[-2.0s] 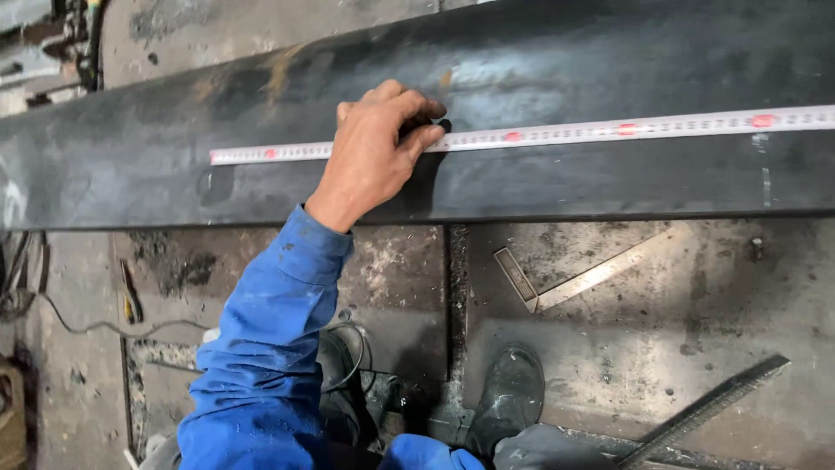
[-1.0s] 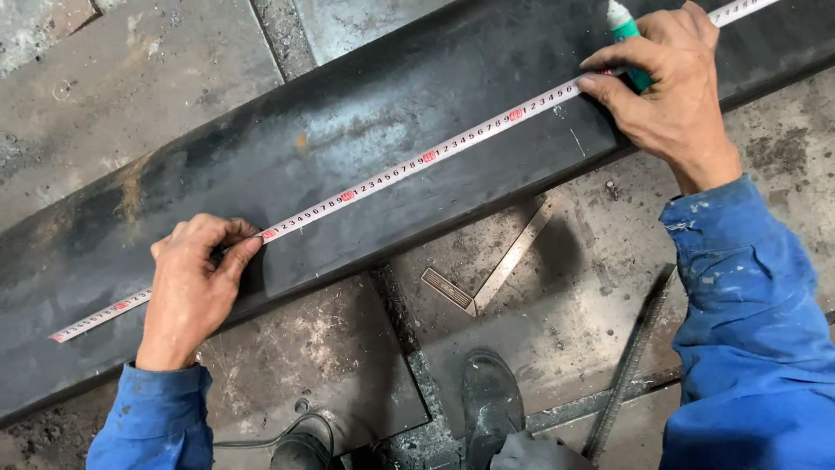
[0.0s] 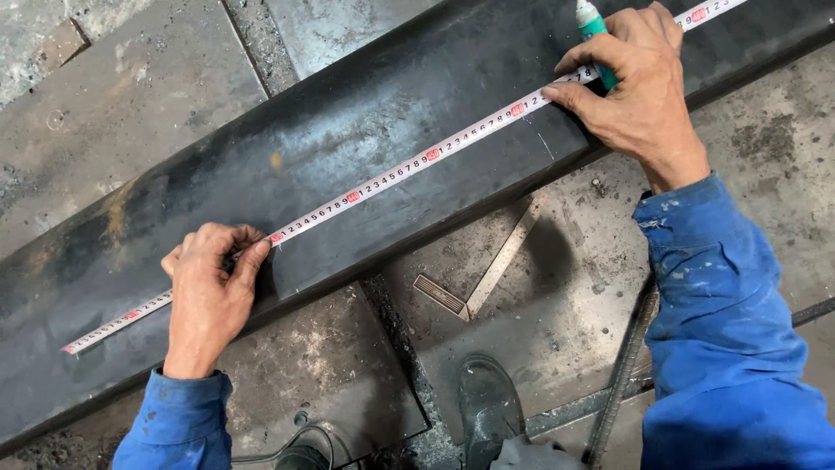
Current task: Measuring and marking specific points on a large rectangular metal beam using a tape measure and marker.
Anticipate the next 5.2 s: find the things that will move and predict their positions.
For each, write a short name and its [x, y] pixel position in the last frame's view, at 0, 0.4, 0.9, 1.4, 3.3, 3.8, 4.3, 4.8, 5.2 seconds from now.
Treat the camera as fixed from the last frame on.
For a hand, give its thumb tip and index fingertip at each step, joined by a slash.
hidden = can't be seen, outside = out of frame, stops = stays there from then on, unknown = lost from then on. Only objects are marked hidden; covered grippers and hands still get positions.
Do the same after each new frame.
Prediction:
white tape measure with red markings: [411, 166] [411, 167] [411, 167] [411, 165] [326, 208] [326, 207] [352, 194] [411, 175] [411, 174]
green paint marker with white tip: [596, 39] [603, 41] [608, 39] [606, 34] hidden hidden [620, 29] [609, 47] [609, 45]
left hand: [268, 248]/[260, 242] [270, 248]/[261, 242] [269, 248]/[260, 243] [265, 250]/[257, 244] [264, 243]/[257, 239] [264, 243]/[254, 239] [246, 252]/[238, 250] [252, 261]/[239, 258] [244, 265]/[234, 261]

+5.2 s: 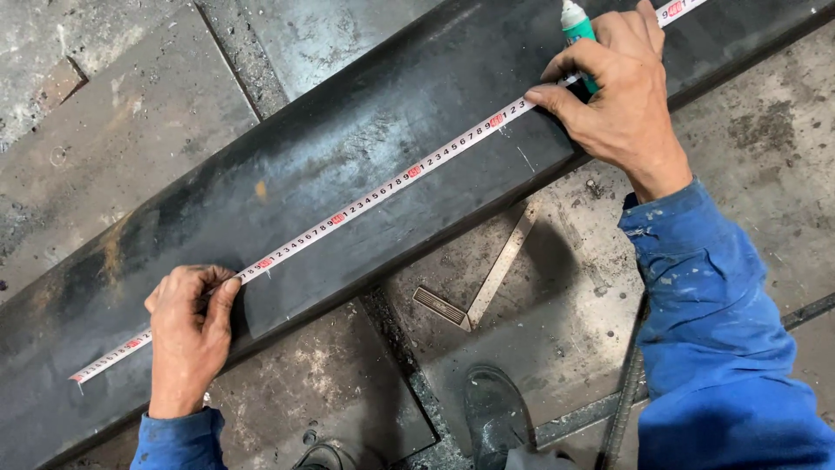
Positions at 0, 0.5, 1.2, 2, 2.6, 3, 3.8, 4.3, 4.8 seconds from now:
white tape measure with red markings: [391, 185] [395, 187] [379, 183] [369, 203] [333, 208] [324, 202] [347, 201] [357, 198] [368, 198]
green paint marker with white tip: [581, 42] [580, 51] [628, 32] [519, 323] [520, 319] [528, 313] [534, 312] [537, 316] [528, 326]
right hand: [536, 101]/[558, 85] [541, 107]/[558, 89] [599, 47]/[632, 25] [520, 310]/[510, 318] [527, 295]/[519, 311] [528, 292]/[523, 304] [524, 318]/[527, 302] [522, 318]/[530, 304] [518, 327]/[521, 313]

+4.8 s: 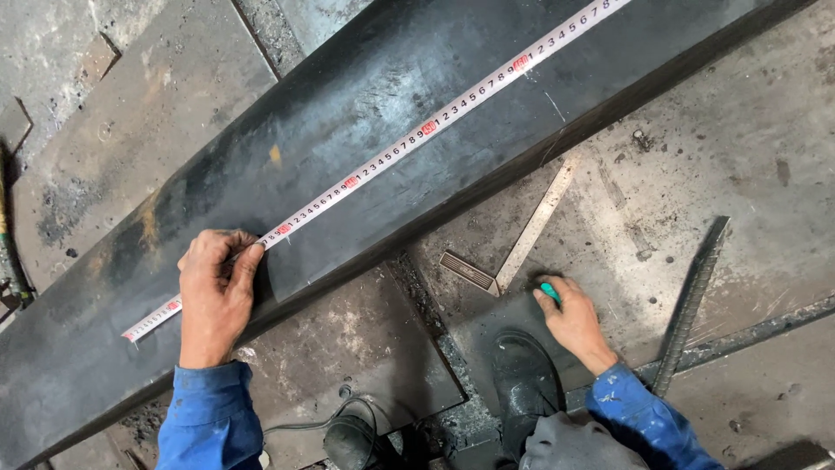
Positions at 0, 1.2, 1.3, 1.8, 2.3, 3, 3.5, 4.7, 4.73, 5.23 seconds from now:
white tape measure with red markings: [378, 163] hidden hidden [352, 167] [352, 167] [325, 129] [318, 142] [324, 144] [327, 137] [355, 118]
green paint marker with white tip: [549, 292] [586, 279] [586, 279] [540, 325] [575, 267] outside outside outside outside [325, 125]
right hand: [538, 293]/[542, 279] [604, 264]/[621, 258] [600, 256]/[615, 251] [519, 302]/[525, 289] [584, 279]/[589, 261] outside outside outside outside [326, 145]/[336, 112]

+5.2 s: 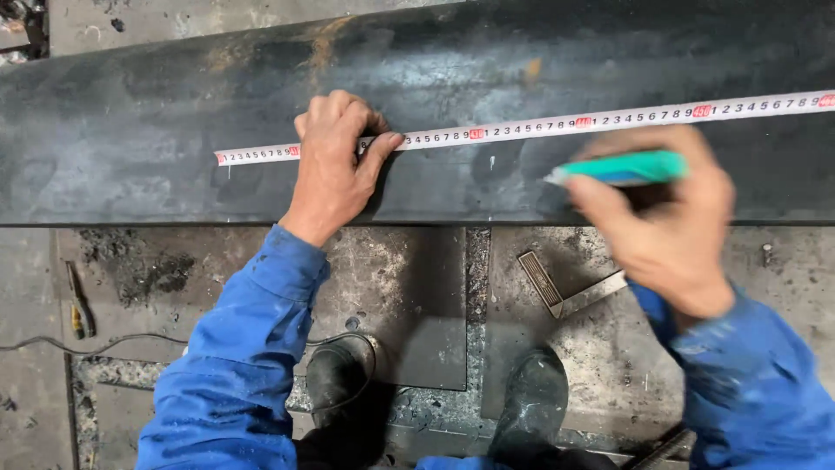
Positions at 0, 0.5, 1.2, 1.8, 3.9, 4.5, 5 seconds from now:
white tape measure with red markings: [522, 129] [491, 136] [494, 120] [581, 132] [544, 143] [538, 142] [573, 143]
green paint marker with white tip: [618, 170] [536, 143] [547, 132] hidden hidden hidden outside
left hand: [399, 139]/[380, 133] [393, 141]/[375, 134] [390, 135]/[372, 132] [406, 143]/[385, 135] [424, 152]/[404, 146] [422, 151]/[402, 145] [408, 158]/[389, 155]
right hand: [582, 176]/[612, 156] [504, 150]/[528, 141] [518, 141]/[542, 125] outside unknown

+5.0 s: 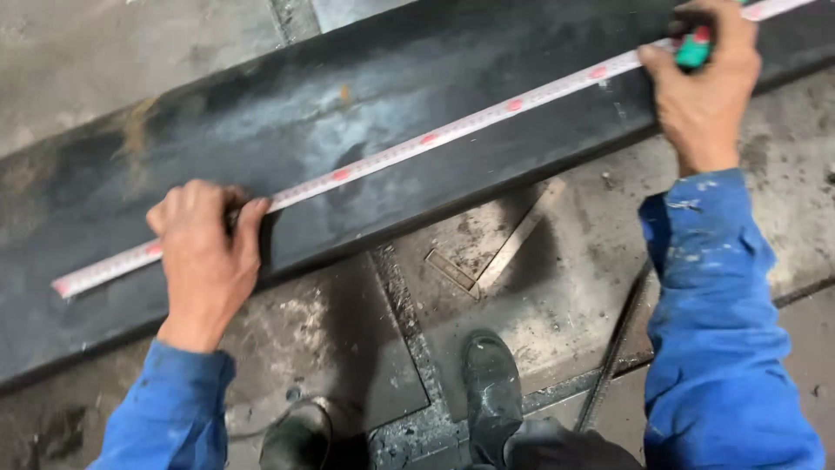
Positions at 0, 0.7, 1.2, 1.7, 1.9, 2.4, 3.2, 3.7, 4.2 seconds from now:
white tape measure with red markings: [424, 141] [435, 144] [428, 147] [375, 170] [400, 154] [296, 178] [323, 200] [321, 204] [319, 196]
green paint marker with white tip: [694, 47] [709, 51] [710, 49] [623, 118] [263, 395] outside [386, 178] [382, 186] [380, 183]
left hand: [265, 205]/[243, 209] [276, 205]/[252, 210] [278, 210]/[258, 203] [272, 214]/[257, 209] [264, 216]/[247, 213] [237, 213]/[219, 213] [273, 225]/[255, 221] stops
right hand: [656, 67]/[685, 30] [665, 66]/[699, 27] [664, 66]/[698, 26] [540, 151]/[558, 134] [298, 460]/[299, 423] outside [359, 188]/[363, 176] [355, 194]/[358, 179] [352, 191]/[360, 182]

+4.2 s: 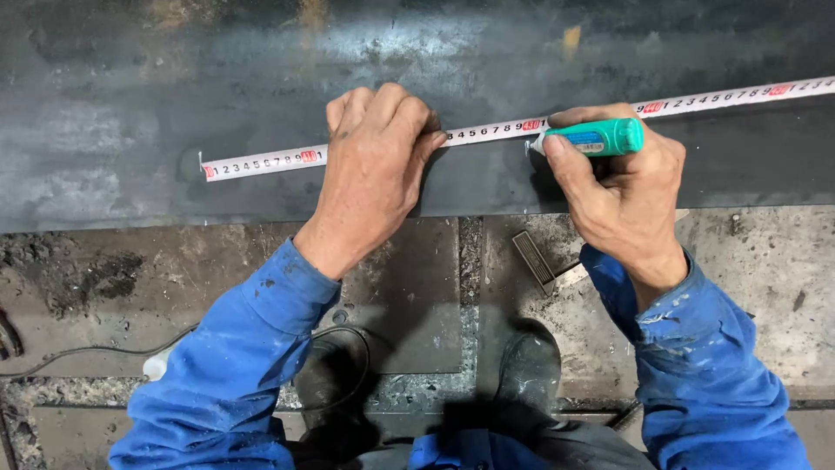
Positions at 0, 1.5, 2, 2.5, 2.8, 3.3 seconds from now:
white tape measure with red markings: [511, 128] [367, 97] [244, 135] [264, 122] [327, 154] [428, 147]
green paint marker with white tip: [590, 138] [697, 137] [702, 128] [707, 121] [710, 117] [714, 120]
left hand: [440, 138]/[429, 129] [324, 111]/[303, 112] [136, 196]/[130, 197] [123, 185]/[117, 182] [127, 180]/[119, 179] [120, 171]/[109, 169]
right hand: [551, 136]/[561, 127] [656, 127]/[671, 106] unknown

